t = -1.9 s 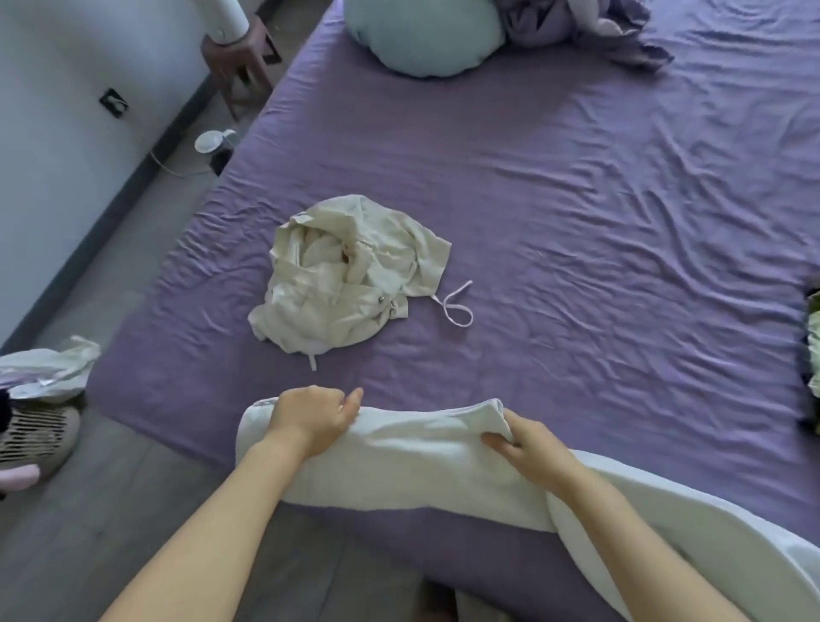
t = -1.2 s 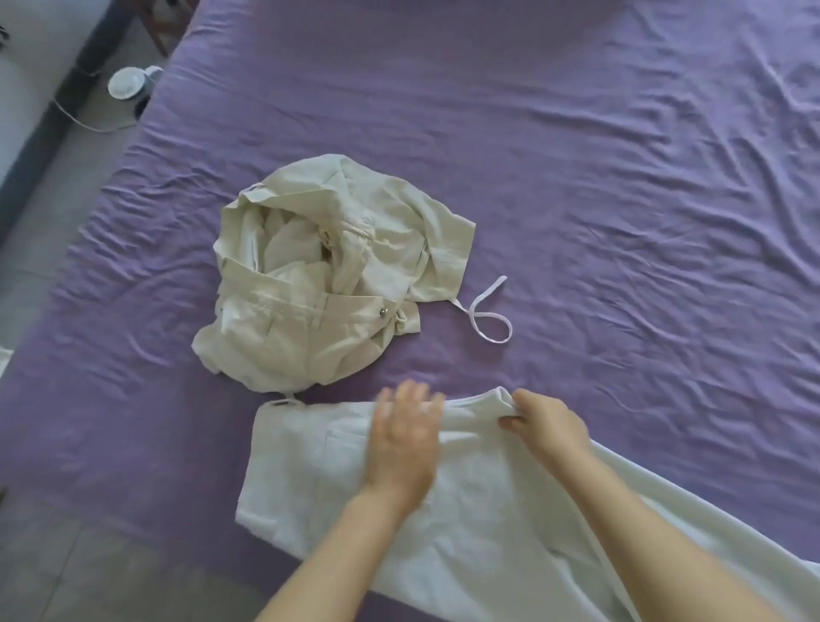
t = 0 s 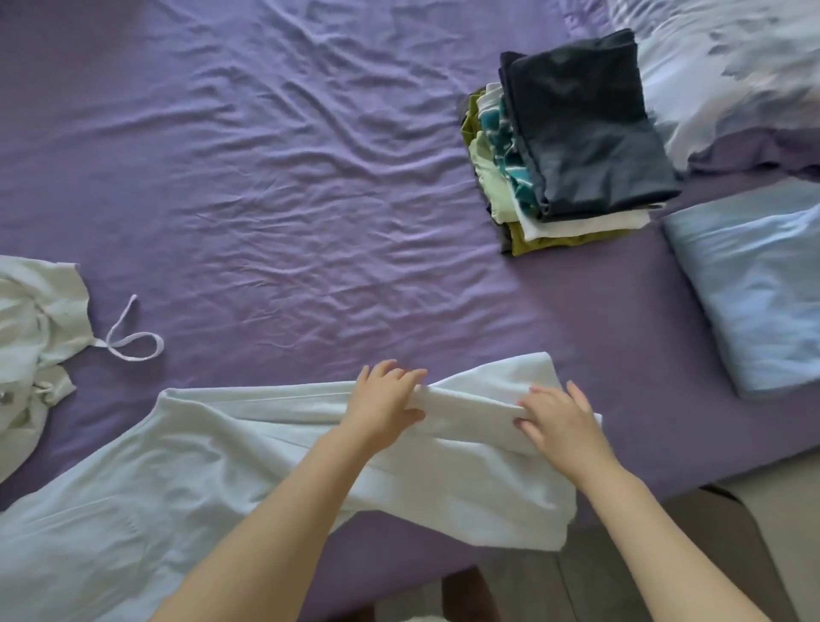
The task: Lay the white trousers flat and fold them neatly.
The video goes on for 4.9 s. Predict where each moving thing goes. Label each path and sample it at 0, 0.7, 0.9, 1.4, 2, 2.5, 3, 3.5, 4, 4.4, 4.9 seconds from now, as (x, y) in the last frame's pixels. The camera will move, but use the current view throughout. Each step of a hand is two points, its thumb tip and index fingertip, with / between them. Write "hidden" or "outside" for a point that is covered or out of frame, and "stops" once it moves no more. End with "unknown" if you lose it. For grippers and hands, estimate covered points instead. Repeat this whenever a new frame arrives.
white trousers: (275, 462) (297, 467) (290, 479) (251, 495) (239, 478) (259, 447) (304, 424) (315, 423) (315, 444) (312, 451) (303, 459)
left hand: (421, 405)/(423, 368) (504, 444)/(493, 427) (475, 454)/(475, 434) (295, 410)/(281, 417) (203, 464)/(212, 433) (410, 381)/(419, 346) (429, 344)/(426, 345) (455, 342)/(451, 336) (483, 404)/(475, 363) (462, 434)/(438, 395) (441, 460)/(427, 422)
right hand: (519, 419)/(521, 409) (515, 454)/(529, 417) (490, 488)/(495, 458) (344, 436)/(347, 415) (263, 460)/(257, 416) (525, 393)/(534, 357) (561, 356)/(561, 341) (577, 343)/(588, 316) (586, 364)/(601, 330) (594, 380)/(585, 337) (505, 466)/(494, 425)

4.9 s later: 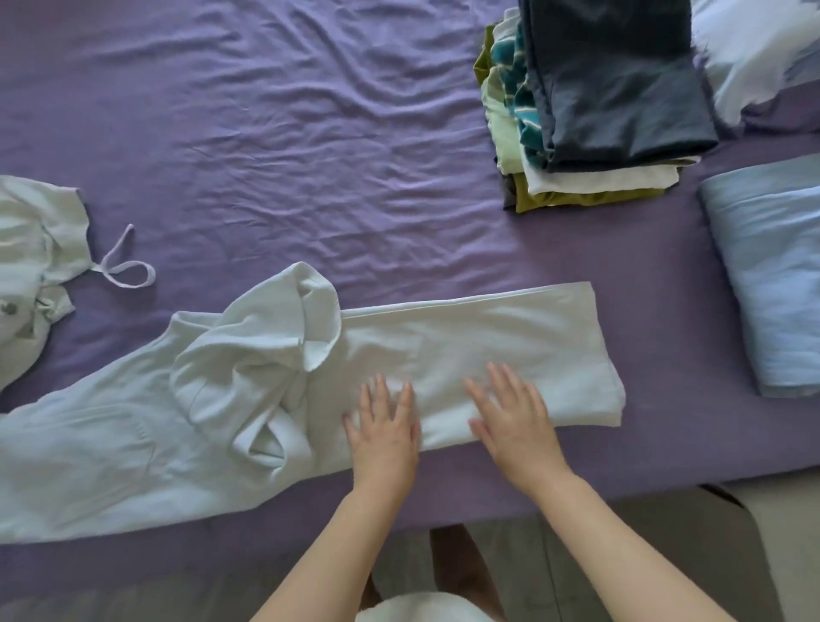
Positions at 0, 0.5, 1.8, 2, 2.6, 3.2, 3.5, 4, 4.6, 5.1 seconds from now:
white trousers: (275, 398) (272, 406) (288, 404) (289, 407) (301, 405) (295, 411) (286, 404) (253, 421) (239, 448) (300, 422)
left hand: (415, 418)/(407, 379) (366, 459)/(367, 457) (435, 449)/(451, 427) (454, 435)/(466, 422) (483, 441)/(512, 420) (409, 459)/(414, 426) (291, 447)/(300, 415) (234, 433)/(230, 399) (396, 395)/(388, 346) (443, 369)/(411, 320)
right hand: (482, 433)/(476, 391) (423, 431)/(424, 422) (568, 445)/(548, 421) (584, 386)/(600, 354) (606, 370)/(611, 325) (473, 420)/(463, 391) (344, 402)/(346, 373) (295, 322)/(311, 321) (593, 338)/(618, 364) (624, 304)/(641, 324)

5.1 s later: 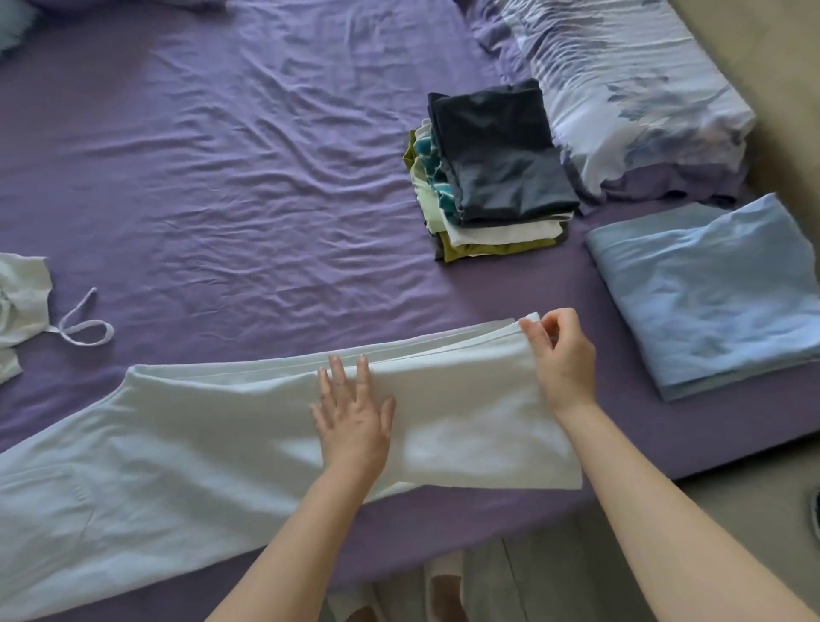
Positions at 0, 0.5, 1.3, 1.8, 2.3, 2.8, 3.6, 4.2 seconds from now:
white trousers: (250, 449) (272, 435) (267, 436) (252, 445) (255, 447) (257, 443) (263, 444) (238, 448)
left hand: (387, 393)/(356, 351) (389, 384)/(377, 349) (371, 378)/(356, 352) (350, 519)/(348, 491) (340, 520)/(357, 497) (394, 452)/(395, 415) (251, 419)/(243, 379) (149, 363)/(156, 367)
right hand: (525, 318)/(540, 333) (509, 335)/(515, 334) (514, 377)/(538, 344) (526, 407)/(550, 380) (546, 404)/(555, 401) (472, 391)/(467, 354) (364, 380)/(374, 349) (266, 410)/(258, 380)

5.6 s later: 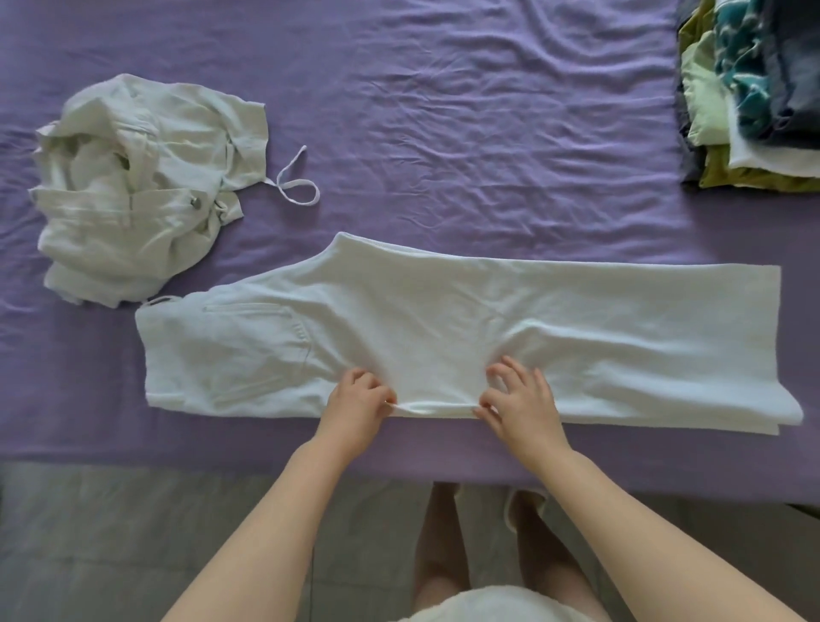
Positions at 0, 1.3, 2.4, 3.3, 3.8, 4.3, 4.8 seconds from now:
white trousers: (442, 336) (464, 339) (436, 340) (422, 337) (400, 332) (310, 325) (513, 335)
left hand: (391, 401)/(391, 397) (613, 421)/(626, 385) (540, 395)/(509, 383) (261, 361)/(213, 318) (204, 340)/(128, 327) (146, 308)/(150, 276) (406, 346)/(417, 305)
right hand: (477, 404)/(487, 409) (765, 401)/(787, 383) (645, 422)/(629, 400) (362, 401)/(337, 365) (280, 368)/(264, 322) (253, 339)/(267, 316) (459, 345)/(466, 311)

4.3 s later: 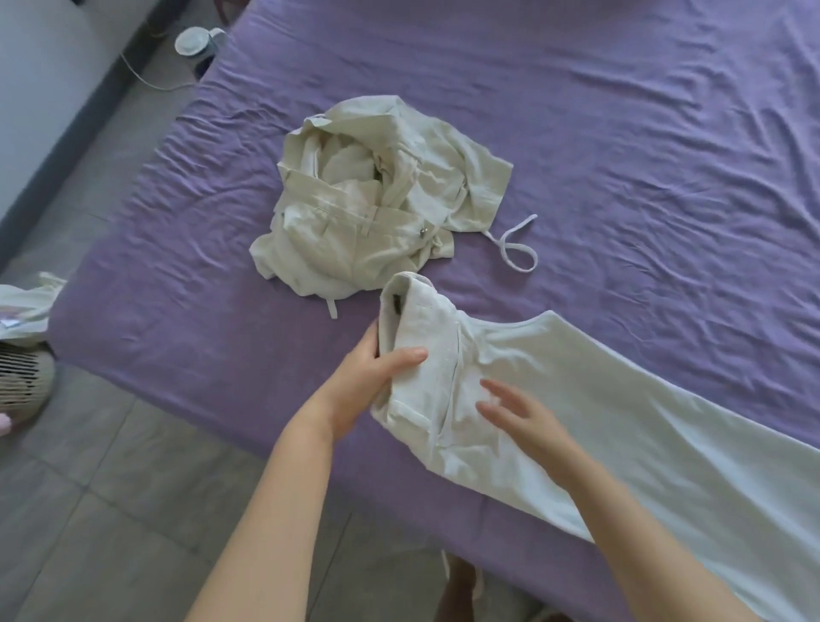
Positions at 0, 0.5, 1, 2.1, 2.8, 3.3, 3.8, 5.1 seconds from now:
white trousers: (615, 442) (804, 530) (775, 527) (790, 539) outside outside outside hidden
left hand: (429, 350)/(419, 311) (659, 485)/(676, 443) (619, 469)/(601, 417) (593, 397)/(605, 414) outside outside (807, 549)/(764, 505) outside
right hand: (470, 401)/(474, 376) (694, 498)/(712, 464) (684, 509)/(710, 462) (654, 461)/(675, 428) outside outside outside unknown

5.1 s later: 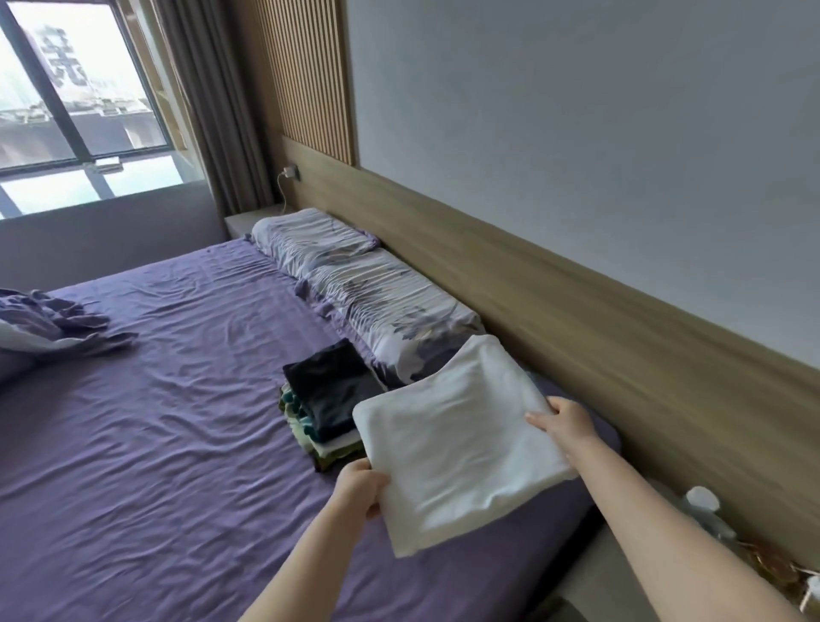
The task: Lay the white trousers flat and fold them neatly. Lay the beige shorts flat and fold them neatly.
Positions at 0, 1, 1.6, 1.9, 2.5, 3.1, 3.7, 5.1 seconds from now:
white trousers: (461, 442) (511, 394) (507, 402) (498, 398) (498, 398) hidden hidden hidden
left hand: (383, 486)/(395, 469) (491, 432)/(471, 415) (498, 452)/(486, 436) (466, 442)/(455, 439) outside unknown
right hand: (524, 416)/(528, 412) (551, 369)/(550, 362) (525, 439)/(512, 410) (507, 423)/(497, 411) (336, 562)/(337, 550) outside outside outside

